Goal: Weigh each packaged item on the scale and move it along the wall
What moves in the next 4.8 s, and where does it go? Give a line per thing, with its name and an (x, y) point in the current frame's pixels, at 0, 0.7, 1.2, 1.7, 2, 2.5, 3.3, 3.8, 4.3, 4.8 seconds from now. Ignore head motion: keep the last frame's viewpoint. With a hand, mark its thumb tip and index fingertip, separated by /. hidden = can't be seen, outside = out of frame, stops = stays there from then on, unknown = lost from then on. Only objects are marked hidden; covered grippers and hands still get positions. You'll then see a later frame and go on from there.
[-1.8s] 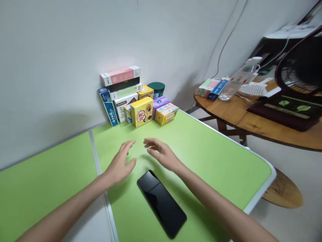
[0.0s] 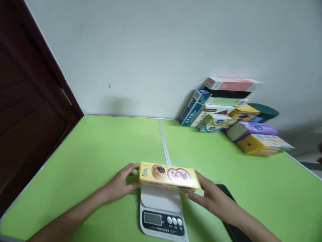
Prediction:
yellow cream puff snack box: (169, 177) (99, 114) (95, 110) stops
small yellow and white soap box: (215, 123) (215, 123) (215, 123) (215, 123) (215, 123) (215, 123) (204, 146) (165, 179) (165, 180) (139, 146)
left hand: (140, 184)/(141, 163) (92, 118)/(91, 114) (90, 113)/(88, 111) (116, 140)/(120, 134) (158, 156)/(161, 161) (232, 157)/(239, 151) (202, 160)/(193, 140) (152, 205)/(148, 178) (145, 189)/(146, 165) (128, 150)/(131, 141)
right hand: (185, 189)/(179, 168) (107, 117)/(108, 110) (103, 113)/(104, 112) (118, 139)/(114, 140) (161, 164)/(155, 163) (238, 161)/(233, 154) (223, 159)/(223, 141) (187, 209)/(186, 177) (181, 192)/(176, 173) (145, 149)/(145, 143)

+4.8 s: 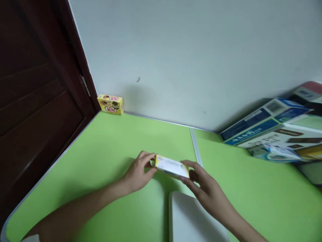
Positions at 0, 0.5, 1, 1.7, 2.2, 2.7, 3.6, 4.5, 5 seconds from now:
small yellow and white soap box: (172, 167) (133, 112) (130, 110) stops
small blue and white soap box: (276, 153) (276, 153) (276, 153) (276, 153) (276, 153) (278, 152) (217, 240) (142, 137) (128, 113)
left hand: (153, 168)/(158, 155) (124, 121)/(116, 107) (126, 120)/(117, 107) (206, 229)/(210, 198) (297, 192)/(297, 170) (280, 169)/(275, 149) outside/(199, 232) (133, 140)/(134, 129) (132, 128)/(126, 113)
right hand: (182, 174)/(180, 164) (137, 115)/(137, 109) (134, 113)/(136, 110) (216, 230)/(201, 219) (302, 189)/(289, 174) (289, 165)/(297, 153) outside (149, 142)/(148, 136) (133, 117)/(135, 112)

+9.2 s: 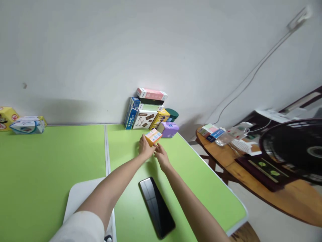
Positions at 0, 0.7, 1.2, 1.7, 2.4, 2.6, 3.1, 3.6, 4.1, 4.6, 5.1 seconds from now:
orange and yellow soap pack: (153, 138) (113, 170) (96, 191) (72, 148) (60, 123) (59, 123) stops
purple tissue pack: (169, 130) (169, 130) (169, 130) (169, 130) (169, 130) (169, 130) (169, 130) (169, 130) (170, 128) (175, 137) (123, 175)
left hand: (154, 147)/(144, 134) (102, 186)/(108, 164) (71, 220)/(83, 172) (45, 156)/(46, 140) (48, 140)/(33, 128) (47, 141)/(33, 129) (61, 177)/(75, 165) (154, 170)/(158, 166) (167, 133)/(170, 123) (168, 141)/(172, 136) (103, 187)/(108, 173)
right hand: (155, 154)/(156, 141) (124, 184)/(122, 157) (107, 200)/(106, 171) (67, 156)/(78, 140) (61, 124)/(65, 114) (60, 125)/(66, 114) (67, 177)/(62, 182) (153, 167)/(151, 167) (175, 136)/(177, 125) (176, 143)/(182, 131) (131, 190)/(137, 157)

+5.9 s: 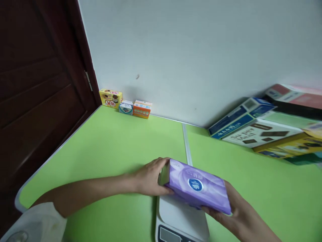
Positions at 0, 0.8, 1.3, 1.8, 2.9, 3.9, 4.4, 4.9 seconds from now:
purple tissue pack: (196, 186) (142, 135) (145, 94) stops
pink and white toothpaste box: (297, 97) (297, 97) (297, 97) (297, 97) (297, 97) outside outside (208, 202)
left hand: (174, 196)/(173, 160) (131, 140)/(131, 124) (136, 99)/(137, 90) (138, 99)/(139, 91) outside (296, 112)/(290, 84) (293, 145)/(300, 108) unknown
right hand: (202, 203)/(200, 176) (145, 143)/(149, 132) (148, 101)/(153, 91) (150, 101)/(153, 96) outside outside outside outside/(237, 220)

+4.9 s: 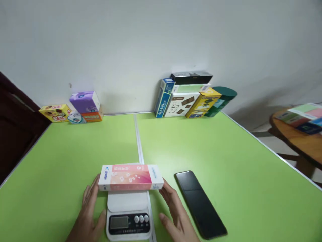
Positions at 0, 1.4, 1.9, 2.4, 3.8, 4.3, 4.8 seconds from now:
pink and white toothpaste box: (131, 177) (113, 178) (76, 156) (82, 127) (81, 124) stops

